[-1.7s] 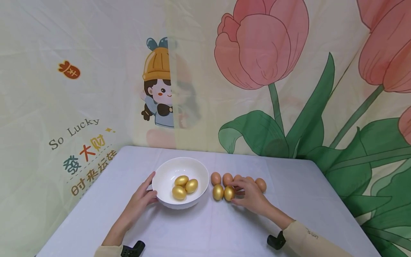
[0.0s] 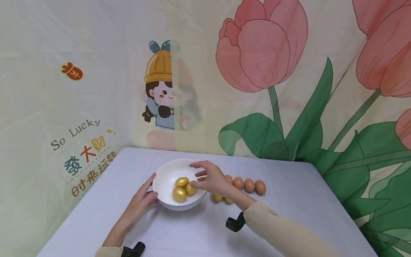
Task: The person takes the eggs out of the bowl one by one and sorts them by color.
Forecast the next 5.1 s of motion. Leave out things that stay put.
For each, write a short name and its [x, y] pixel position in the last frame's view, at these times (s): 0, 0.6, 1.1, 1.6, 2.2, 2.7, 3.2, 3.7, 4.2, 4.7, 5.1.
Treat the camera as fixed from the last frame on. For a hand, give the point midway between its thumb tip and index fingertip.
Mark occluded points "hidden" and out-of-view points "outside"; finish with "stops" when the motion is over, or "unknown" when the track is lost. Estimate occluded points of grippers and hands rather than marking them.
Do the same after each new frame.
golden egg: [182, 182] [182, 182] [176, 181] [170, 187] [167, 187] [169, 183] [183, 179] [208, 179] [234, 183] [244, 190] [244, 196]
right hand: [188, 177] [178, 180] [173, 180] [166, 188] [162, 188] [165, 184] [179, 181] [205, 181] [231, 186] [241, 192] [241, 198]

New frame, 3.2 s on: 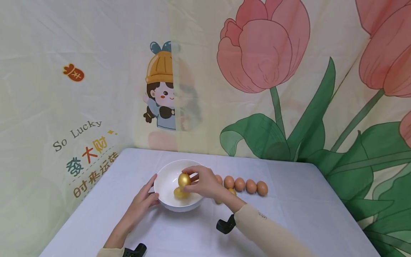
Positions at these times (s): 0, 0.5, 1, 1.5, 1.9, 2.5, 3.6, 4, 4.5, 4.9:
golden egg: [184, 181] [210, 180] [236, 185] [246, 191] [246, 197] stops
right hand: [180, 182] [206, 182] [233, 187] [243, 193] [243, 199] [240, 199] [241, 198] [244, 195] [239, 184] [220, 179]

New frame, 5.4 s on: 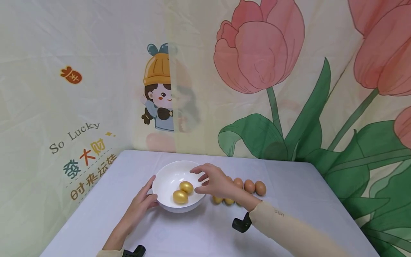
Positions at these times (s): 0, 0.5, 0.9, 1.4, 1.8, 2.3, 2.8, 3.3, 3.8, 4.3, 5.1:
golden egg: [180, 197] [180, 197] [177, 198] [172, 196] [171, 197] [172, 194] [172, 190] [173, 186] [177, 183] [201, 183] [251, 186]
right hand: [191, 183] [179, 188] [174, 195] [168, 197] [168, 198] [168, 196] [167, 192] [168, 188] [173, 185] [198, 186] [248, 189]

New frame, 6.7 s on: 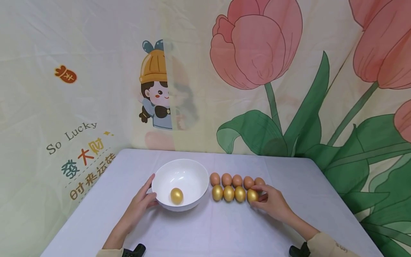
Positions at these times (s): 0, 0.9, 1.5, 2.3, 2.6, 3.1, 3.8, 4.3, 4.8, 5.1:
golden egg: [177, 196] [177, 196] [177, 196] [177, 196] [177, 196] [177, 196] [172, 197] [171, 196] [169, 192] [170, 188]
right hand: [250, 198] [252, 197] [255, 189] [216, 180] [197, 182] [177, 187] [170, 198] [168, 198] [166, 193] [167, 189]

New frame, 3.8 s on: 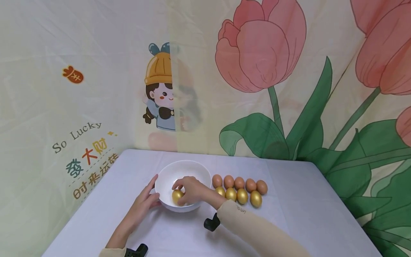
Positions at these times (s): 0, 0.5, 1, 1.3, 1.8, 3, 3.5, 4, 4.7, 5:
golden egg: [178, 196] [176, 196] [174, 192] [176, 188] [181, 184] [253, 186] [267, 194] [269, 197] [266, 200] [266, 200]
right hand: [173, 198] [171, 199] [170, 194] [171, 190] [177, 185] [252, 188] [265, 193] [267, 197] [263, 200] [264, 200]

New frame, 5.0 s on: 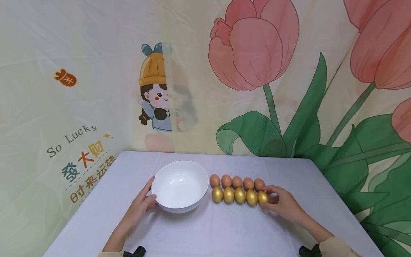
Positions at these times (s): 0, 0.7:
right hand: [261, 199] [270, 196]

